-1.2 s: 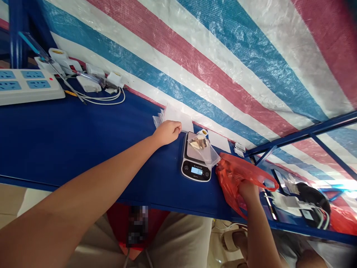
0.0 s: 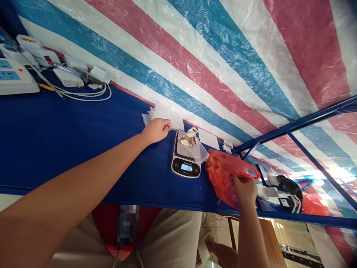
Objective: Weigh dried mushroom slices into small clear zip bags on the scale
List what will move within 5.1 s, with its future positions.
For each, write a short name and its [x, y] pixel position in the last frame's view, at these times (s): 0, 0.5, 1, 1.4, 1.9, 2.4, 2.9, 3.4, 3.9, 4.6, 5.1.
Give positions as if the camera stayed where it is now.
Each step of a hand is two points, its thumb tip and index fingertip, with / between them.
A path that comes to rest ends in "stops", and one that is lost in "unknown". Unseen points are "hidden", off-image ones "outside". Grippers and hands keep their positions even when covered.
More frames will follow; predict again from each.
dark dried mushroom slice: hidden [211, 158] [199, 149] [199, 149] [199, 149] [199, 149] [212, 164] hidden hidden hidden hidden
left hand: [165, 128]/[168, 132] [165, 128]/[168, 133] [175, 125]/[163, 126] [171, 129]/[162, 132] [171, 124]/[173, 121] [170, 124]/[173, 121] [171, 125]/[174, 123] [180, 136]/[183, 139] [180, 136]/[183, 138] [181, 139]/[183, 139] [181, 139]/[183, 140]
right hand: [233, 174]/[234, 177] [217, 156]/[217, 159] [225, 166]/[239, 186] [215, 167]/[222, 182] [209, 155]/[209, 157] [201, 149]/[202, 149] [220, 167]/[220, 168] [203, 155]/[204, 158] [204, 151]/[203, 151] [205, 148]/[199, 152] [202, 150]/[194, 150]

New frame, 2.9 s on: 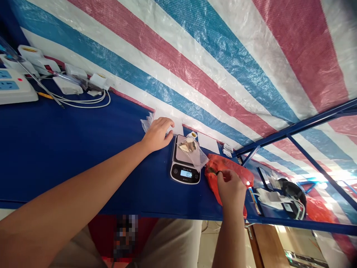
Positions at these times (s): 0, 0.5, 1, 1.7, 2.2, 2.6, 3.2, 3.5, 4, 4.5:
clear zip bag of mushroom slices: [193, 153] [193, 151] [192, 150] [191, 150] [191, 151] [192, 150] [195, 149] [206, 164] [194, 175] [196, 172]
left hand: [171, 131]/[174, 129] [180, 142]/[183, 145] [180, 142]/[183, 144] [180, 145]/[183, 145] [181, 145]/[183, 145] [180, 144]/[183, 146] [178, 140]/[181, 141] [177, 138]/[179, 139] [200, 169]/[198, 165] [200, 161]/[194, 164]
right hand: [222, 173]/[221, 174] [204, 161]/[205, 164] [204, 157]/[203, 157] [205, 154]/[200, 158] [202, 156]/[194, 156] [202, 155]/[196, 156] [212, 149]/[208, 148] [227, 150]/[216, 148] [216, 161]/[207, 165] [218, 161]/[210, 164]

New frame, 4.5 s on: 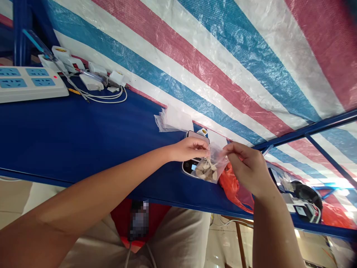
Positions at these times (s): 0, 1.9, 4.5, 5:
clear zip bag of mushroom slices: [210, 165] [204, 149] [207, 148] [208, 153]
left hand: [213, 155]/[206, 158] [186, 123]/[183, 126] [200, 142]/[204, 141] [201, 152]/[207, 151]
right hand: [231, 156]/[223, 159] [227, 150]/[224, 152] [231, 155]/[229, 157] [220, 155]/[222, 154]

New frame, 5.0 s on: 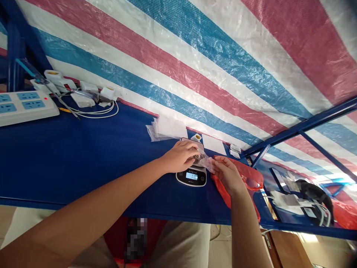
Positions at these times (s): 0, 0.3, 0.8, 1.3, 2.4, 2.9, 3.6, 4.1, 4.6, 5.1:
red plastic bag: [244, 181] [244, 181] [244, 181] [244, 181] [244, 181] [244, 181] [237, 173] [233, 182] stops
dark dried mushroom slice: hidden hidden hidden hidden [255, 187] [242, 181] hidden hidden hidden hidden
left hand: [194, 159]/[200, 158] [197, 161]/[199, 158] [196, 161]/[200, 159] [196, 161]/[200, 159] [190, 146]/[192, 145] [180, 134]/[181, 136] [181, 135]/[181, 137] [182, 135]/[181, 137] [181, 135]/[180, 136] [203, 157]/[212, 156]
right hand: [214, 160]/[217, 160] [208, 157]/[215, 156] [206, 154]/[206, 151] [201, 153]/[201, 154] [256, 191]/[261, 191] [246, 179]/[245, 176] [234, 179]/[243, 166] [233, 184]/[231, 177] [232, 182]/[233, 185] [229, 184]/[227, 186]

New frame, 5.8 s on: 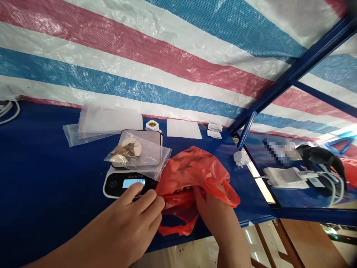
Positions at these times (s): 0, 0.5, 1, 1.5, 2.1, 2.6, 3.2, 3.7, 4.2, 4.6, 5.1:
red plastic bag: [195, 182] [199, 186] [195, 186] [192, 190] [207, 191] [212, 184] [204, 189] [204, 189] [204, 189] [204, 189] [210, 186]
small dried mushroom slice: hidden hidden hidden hidden hidden [202, 183] [174, 170] [160, 164] [145, 163] stops
left hand: [156, 218]/[155, 217] [165, 215]/[174, 213] [163, 228]/[170, 217] [162, 213]/[164, 213] [177, 219]/[177, 207] [191, 204]/[190, 197] [91, 129]/[82, 140] [96, 130]/[86, 141] [99, 130]/[89, 141] stops
right hand: [197, 185]/[196, 171] [192, 192]/[183, 195] [197, 185]/[195, 181] [190, 188]/[184, 164] [197, 187]/[190, 181] [207, 184]/[206, 181] [168, 173]/[177, 173] [151, 165]/[163, 163] [163, 177]/[176, 174] [162, 175]/[172, 169] [161, 176]/[171, 170]

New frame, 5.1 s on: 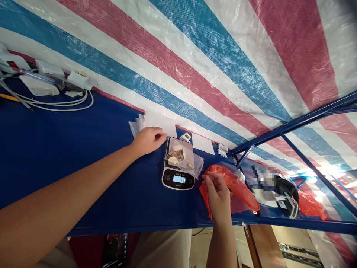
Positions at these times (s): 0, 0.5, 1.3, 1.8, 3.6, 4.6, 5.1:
clear zip bag of mushroom slices: [184, 159] [183, 158] [190, 148] [189, 152] [189, 152] [78, 95] [78, 95]
red plastic bag: [227, 190] [217, 193] stops
right hand: [207, 176]/[206, 174] [199, 158]/[202, 156] [215, 150]/[216, 146] [211, 185]/[209, 184] [199, 150]/[205, 148] [55, 43]/[55, 57] [150, 124]/[150, 126]

